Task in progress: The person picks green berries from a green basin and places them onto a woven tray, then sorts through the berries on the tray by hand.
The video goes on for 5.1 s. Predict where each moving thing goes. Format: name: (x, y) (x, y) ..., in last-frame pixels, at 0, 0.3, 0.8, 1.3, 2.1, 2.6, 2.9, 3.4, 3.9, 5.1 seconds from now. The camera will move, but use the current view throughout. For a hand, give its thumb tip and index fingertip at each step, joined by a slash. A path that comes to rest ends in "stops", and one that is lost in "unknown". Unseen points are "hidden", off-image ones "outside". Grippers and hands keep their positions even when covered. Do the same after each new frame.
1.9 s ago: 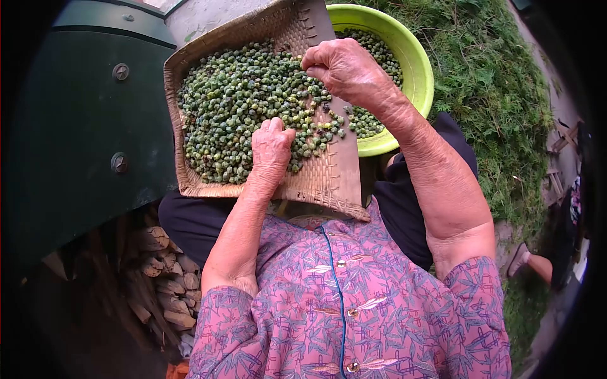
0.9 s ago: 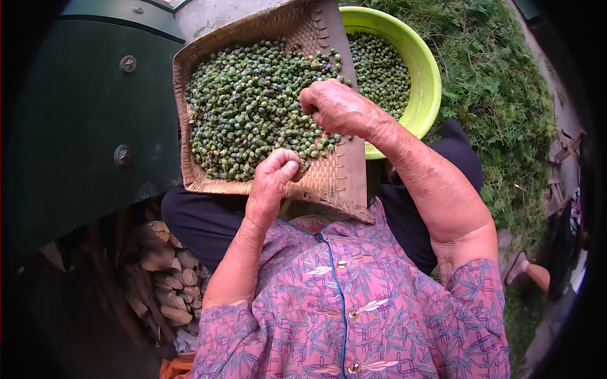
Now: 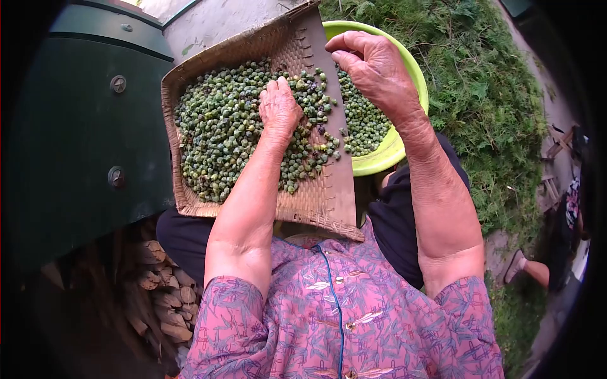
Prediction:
left hand: (290, 103)/(282, 82) (318, 96)/(321, 79) (312, 72)/(313, 63) (315, 85)/(311, 80) (294, 105)/(306, 105) (296, 155)/(284, 136) (299, 175)/(283, 144) (334, 143)/(340, 117) (295, 135)/(286, 111) (329, 138)/(324, 108)
right hand: (335, 53)/(332, 48) (338, 49)/(331, 42) (353, 41)/(347, 33) (352, 40)/(346, 35) (311, 93)/(308, 96) (320, 96)/(312, 88) (326, 79)/(320, 71) (325, 73)/(319, 68) (326, 71)/(320, 66) (332, 66)/(326, 62)

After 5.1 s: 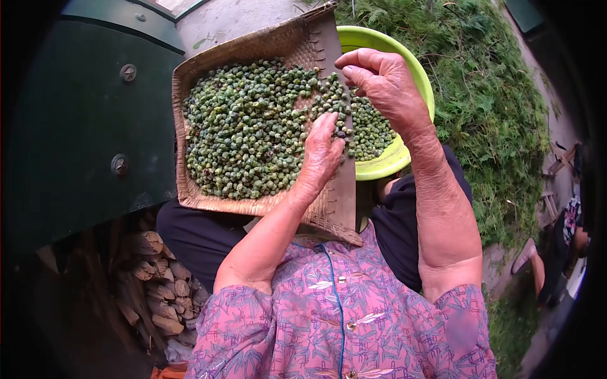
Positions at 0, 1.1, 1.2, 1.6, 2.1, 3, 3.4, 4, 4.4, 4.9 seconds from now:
left hand: (336, 140)/(332, 111) (305, 110)/(305, 108) (307, 109)/(308, 110) (318, 135)/(314, 129) (305, 108)/(309, 103) (338, 129)/(339, 125) (296, 152)/(278, 134) (316, 141)/(305, 116) (266, 123)/(265, 117) (265, 118)/(258, 115)
right hand: (345, 70)/(339, 65) (349, 67)/(340, 64) (349, 73)/(339, 68) (339, 85)/(334, 77) (338, 76)/(335, 68) (339, 110)/(341, 106) (501, 73)/(489, 67) (439, 50)/(430, 48) (413, 55)/(405, 46) (414, 53)/(407, 45)

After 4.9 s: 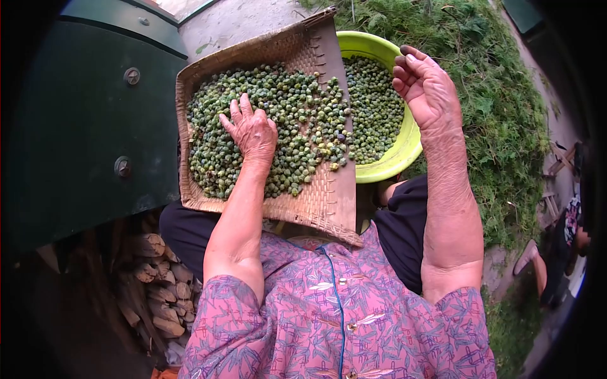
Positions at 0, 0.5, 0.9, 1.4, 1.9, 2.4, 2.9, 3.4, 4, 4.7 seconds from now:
woven tray: (267, 125) (267, 125) (267, 125) (267, 125) (267, 125) (267, 125) (267, 125) (267, 125) (267, 125) (256, 132)
left hand: (267, 121)/(260, 118) (271, 134)/(268, 126) (279, 130)/(279, 123) (289, 127)/(288, 124) (306, 227)/(307, 223) (248, 166)/(250, 161) (249, 159)/(249, 153) (285, 164)/(274, 153) (282, 162)/(282, 159) (259, 190)/(261, 182)
right hand: (410, 56)/(404, 49) (370, 68)/(362, 61) (354, 73)/(346, 68) (359, 69)/(352, 66) (359, 71)/(351, 66) (355, 71)/(347, 66) (345, 76)/(338, 72) (287, 150)/(288, 148) (291, 145)/(294, 155) (290, 248)/(286, 248)

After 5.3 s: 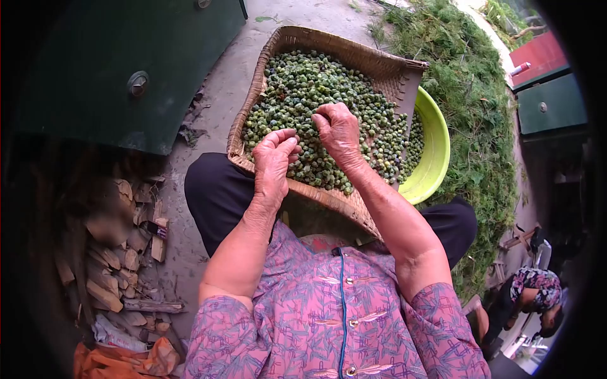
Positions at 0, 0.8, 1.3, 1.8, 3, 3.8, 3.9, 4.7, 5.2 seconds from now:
woven tray: (322, 123) (322, 123) (328, 131) (338, 130) (338, 128) (336, 125) (337, 124) (334, 120) (340, 124)
left hand: (294, 138)/(295, 131) (338, 179)/(339, 175) (315, 162)/(316, 154) stops
right hand: (315, 116)/(320, 113) (343, 178)/(342, 173) (329, 223)/(324, 217) (372, 181)/(363, 165) (404, 161)/(405, 151) (392, 138)/(396, 127) (393, 143)/(397, 131) (371, 114)/(377, 106) (377, 145)/(381, 139)

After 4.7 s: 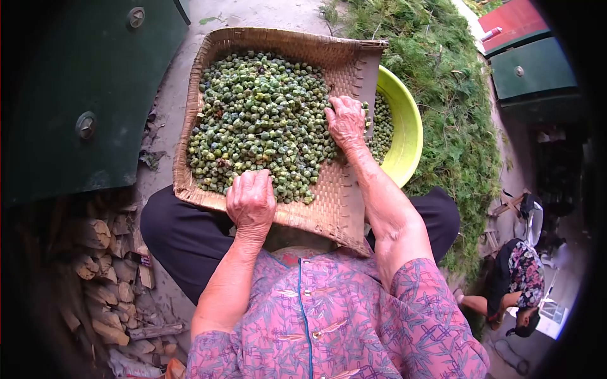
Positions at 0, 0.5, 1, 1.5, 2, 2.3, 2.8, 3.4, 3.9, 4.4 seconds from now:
handful of green berries: hidden (343, 151) (366, 167) (394, 166) hidden hidden hidden hidden hidden hidden
left hand: (268, 178)/(266, 173) (268, 180)/(267, 174) (269, 181)/(267, 174) (269, 180)/(267, 174) (269, 180)/(267, 175) (268, 179)/(267, 174) (269, 180)/(267, 175) (269, 181)/(268, 175) (269, 179)/(266, 170) (310, 182)/(306, 173)
right hand: (325, 110)/(331, 100) (334, 146)/(339, 138) (389, 150)/(367, 143) (417, 154)/(398, 147) (354, 113)/(361, 98) (349, 140)/(355, 127) (337, 133)/(349, 118) (318, 171)/(326, 145) (317, 170)/(322, 153) (314, 191)/(317, 177)

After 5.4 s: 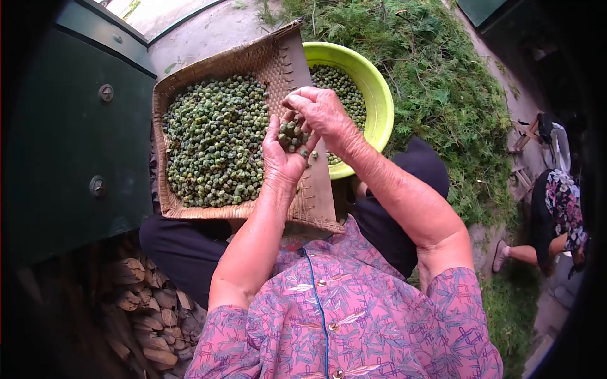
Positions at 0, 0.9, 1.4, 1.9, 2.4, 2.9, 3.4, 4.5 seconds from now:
handful of green berries: (292, 136) (325, 121) (328, 121) (330, 125) (334, 110) (332, 104) hidden hidden
left hand: (273, 115)/(292, 111) (303, 102)/(324, 96) (303, 101)/(329, 93) (298, 101)/(328, 93) (304, 101)/(336, 93) (312, 98)/(325, 96) (303, 97)/(325, 89) (308, 99)/(328, 94)
right hand: (290, 100)/(285, 104) (337, 100)/(331, 94) (332, 108)/(327, 98) (332, 136)/(318, 118) (331, 119)/(327, 105) (332, 109)/(329, 91) (330, 109)/(328, 99) (341, 108)/(331, 97)

